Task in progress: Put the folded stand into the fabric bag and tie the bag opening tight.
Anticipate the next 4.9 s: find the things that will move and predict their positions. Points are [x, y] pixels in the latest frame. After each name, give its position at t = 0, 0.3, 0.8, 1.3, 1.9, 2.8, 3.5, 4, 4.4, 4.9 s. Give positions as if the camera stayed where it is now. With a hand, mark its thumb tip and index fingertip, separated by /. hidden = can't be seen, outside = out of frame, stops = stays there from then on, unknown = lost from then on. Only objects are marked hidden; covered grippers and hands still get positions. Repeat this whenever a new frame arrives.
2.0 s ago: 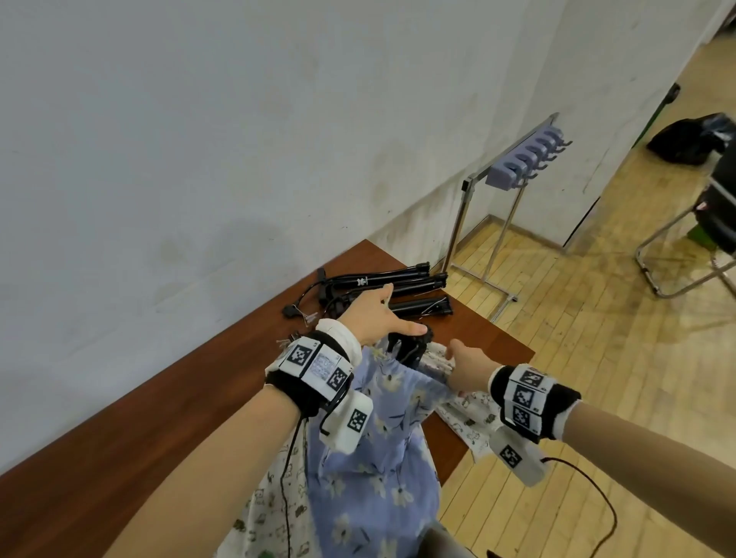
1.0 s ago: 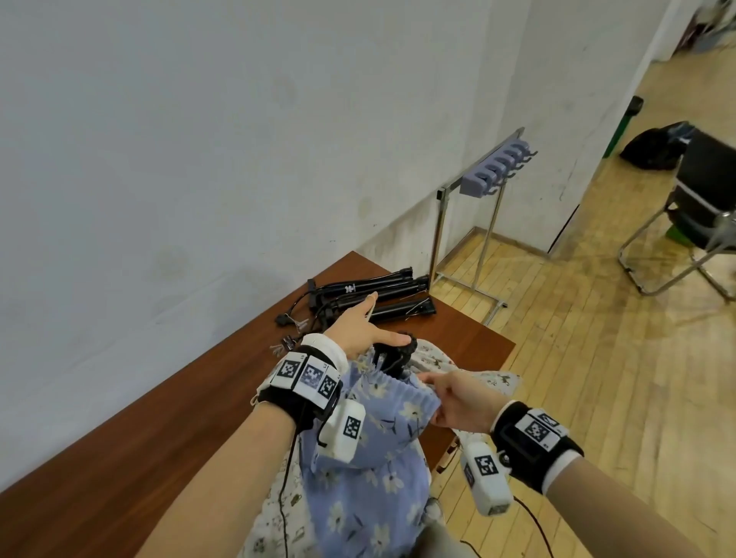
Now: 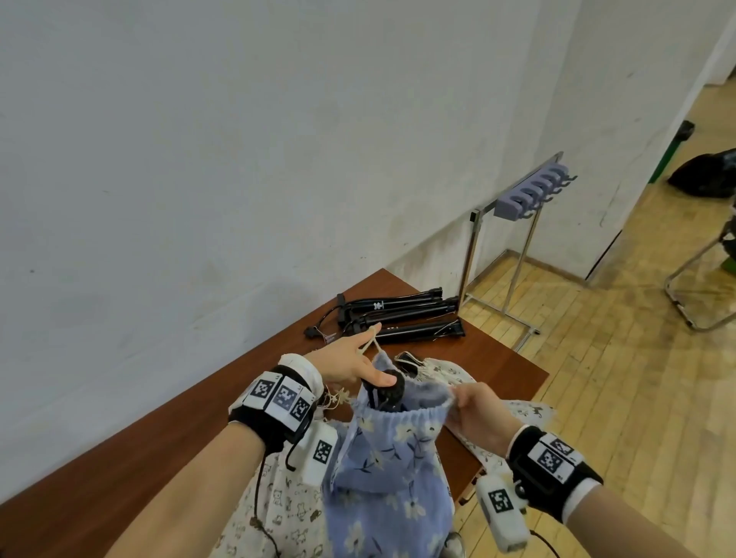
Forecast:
blue floral drawstring bag: [393, 443] [383, 450] [376, 448] [374, 441] [378, 433] [384, 430] [390, 424] [386, 425] [387, 420] [393, 418]
black folded stand (pump-like): [386, 391] [387, 397] [377, 400] [370, 390] [380, 379] [403, 365] [423, 363] [410, 365] [398, 360] [422, 340]
left hand: [392, 379]/[378, 325] [392, 384]/[379, 327] [381, 395]/[374, 331] [369, 380]/[356, 315] [385, 364]/[363, 308] [413, 354]/[408, 351] [384, 341]/[393, 350] [392, 328]/[404, 328] [408, 322]/[398, 332] [436, 380]/[432, 353]
right hand: [455, 410]/[450, 401] [438, 368]/[436, 380] [385, 391]/[394, 395] [411, 379]/[407, 374] [421, 362]/[409, 347] [422, 309]/[441, 302] [409, 352]/[400, 334] [396, 343]/[384, 343] [380, 340]/[390, 349] [414, 302]/[403, 309]

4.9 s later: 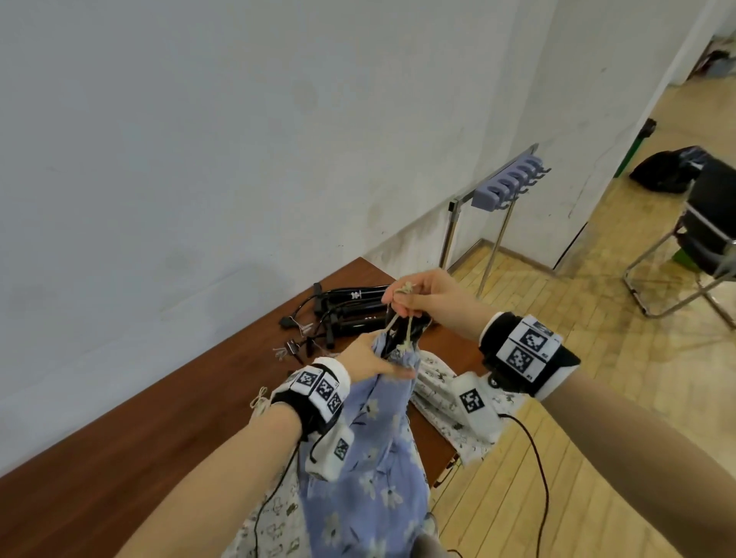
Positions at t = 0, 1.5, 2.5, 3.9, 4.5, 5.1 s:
blue floral drawstring bag: [374, 414] [483, 342] [473, 340] stops
black folded stand (pump-like): [359, 327] [359, 327] [377, 327] [423, 395] [425, 411] [401, 417]
left hand: [416, 373]/[412, 346] [338, 355]/[336, 358] [326, 342]/[328, 344] [402, 331]/[388, 289] [394, 337]/[393, 320] [392, 356]/[386, 339]
right hand: [395, 295]/[384, 302] [436, 340]/[448, 333] [396, 324]/[398, 321] [403, 416]/[399, 405] [411, 436]/[396, 421] [367, 379]/[399, 340]

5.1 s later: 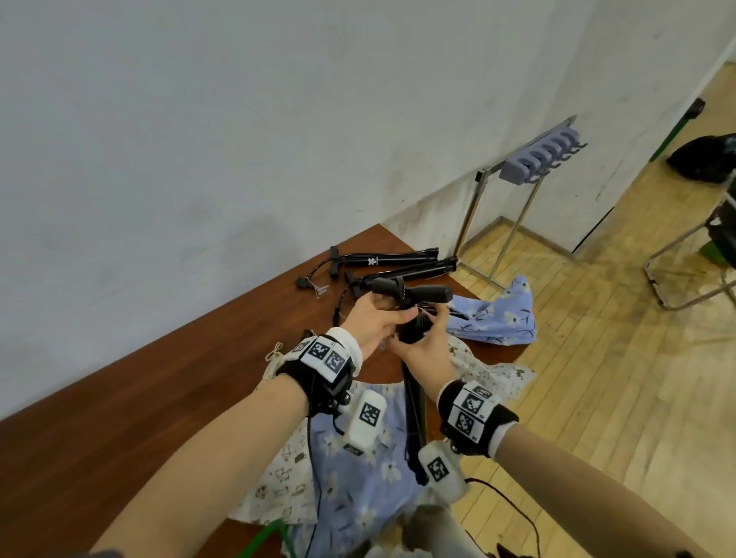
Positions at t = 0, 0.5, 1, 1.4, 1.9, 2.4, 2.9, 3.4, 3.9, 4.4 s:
black folded stand (pump-like): [414, 380] [405, 379] [464, 372] [471, 381] [473, 379] [443, 390] [428, 393] [457, 415] [436, 391] [443, 364]
blue floral drawstring bag: [359, 472] [359, 472] [359, 472] [366, 469] [366, 467] [367, 469] [368, 468] [372, 470] [380, 410] [325, 380]
left hand: [412, 319]/[406, 303] [430, 316]/[414, 304] [339, 371]/[343, 374] [350, 383]/[339, 385] [354, 394]/[338, 399] [358, 384]/[346, 397] [361, 403]/[337, 413] [359, 422]/[348, 420] [370, 324]/[362, 335] [352, 328]/[353, 326]
right hand: [385, 340]/[419, 305] [397, 324]/[398, 311] [466, 312]/[468, 313] [472, 328]/[475, 327] [444, 329]/[457, 338] [416, 331]/[422, 340] [405, 341]/[412, 342] [425, 371]/[436, 366] [397, 370]/[394, 359] [398, 323]/[412, 325]

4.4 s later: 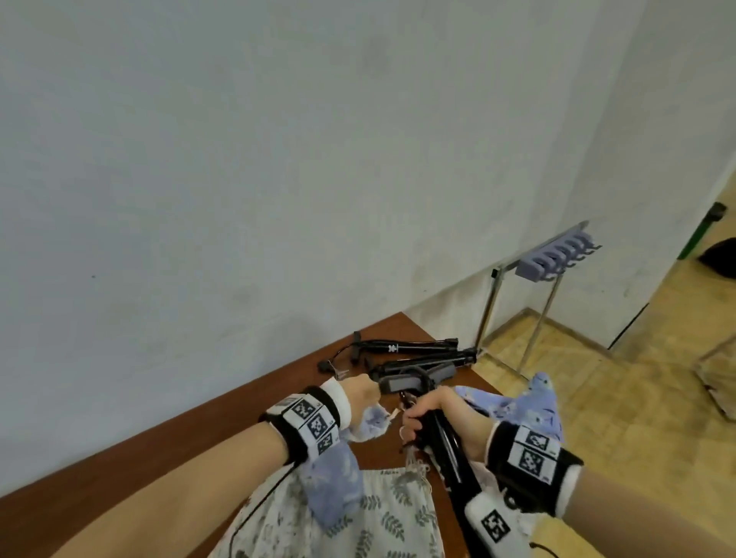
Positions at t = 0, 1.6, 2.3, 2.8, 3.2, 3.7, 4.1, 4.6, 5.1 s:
black folded stand (pump-like): [451, 460] hidden hidden [399, 407] [386, 414] [382, 371] [384, 363] [371, 340] [355, 340]
blue floral drawstring bag: [337, 472] hidden [375, 451] [360, 455] [373, 454] [386, 436] [384, 430] [373, 412] [389, 399]

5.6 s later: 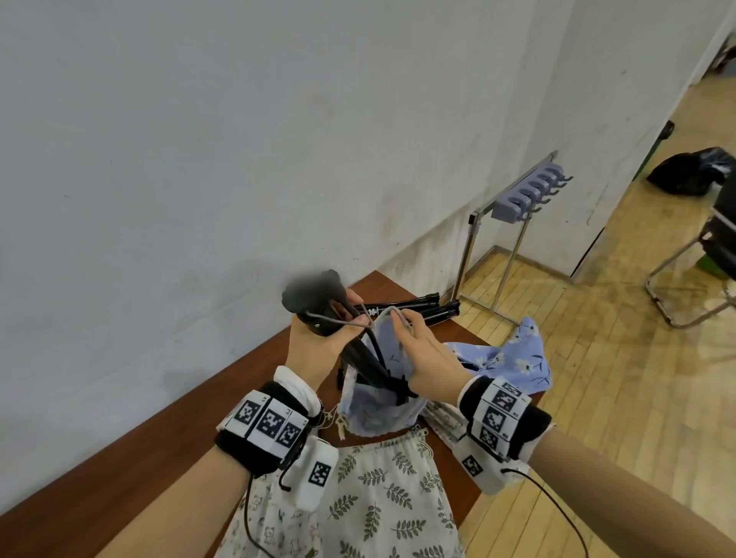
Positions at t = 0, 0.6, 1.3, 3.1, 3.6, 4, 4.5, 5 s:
black folded stand (pump-like): [351, 343] [346, 342] [424, 323] [447, 379] [426, 372] [434, 367] [383, 360] [390, 358]
blue floral drawstring bag: [379, 397] [390, 408] [404, 387] [398, 427] [400, 431] [404, 440] [406, 417] [411, 416]
left hand: [362, 318]/[356, 303] [341, 311]/[331, 305] [346, 397]/[352, 394] [426, 374]/[422, 333] [425, 370]/[411, 363] [436, 397]/[431, 351] [402, 363]/[395, 367] [405, 357]/[397, 362]
right hand: [408, 372]/[392, 307] [394, 387]/[384, 327] [402, 348]/[408, 337] [433, 347]/[436, 355] [423, 346]/[425, 345] unknown

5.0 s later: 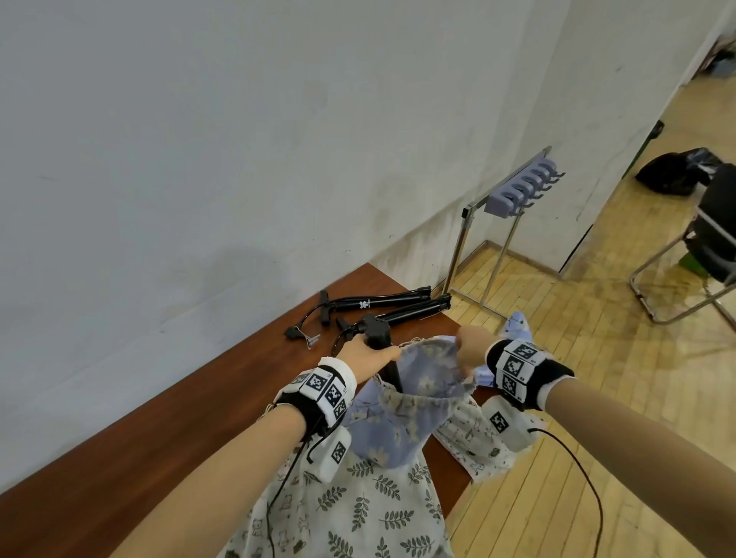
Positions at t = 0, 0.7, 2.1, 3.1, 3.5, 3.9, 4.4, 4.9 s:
black folded stand (pump-like): [382, 351] [385, 348] [408, 355] [408, 356] [397, 351] [392, 352] [393, 355] [371, 349]
blue floral drawstring bag: [403, 408] [403, 406] [393, 416] [392, 417] [396, 410] [392, 413] [395, 409] [389, 400]
left hand: [397, 350]/[389, 355] [402, 353]/[392, 355] [362, 375]/[365, 368] [370, 343]/[371, 349] [382, 304]/[387, 305] [385, 315]/[372, 286] [393, 328]/[370, 299] [368, 325]/[358, 301]
right hand: [462, 365]/[464, 361] [465, 341]/[451, 332] [402, 332]/[390, 321] [402, 334]/[390, 323] [385, 336]/[377, 322] [400, 331]/[386, 305] [414, 339]/[409, 334] [416, 319]/[414, 328]

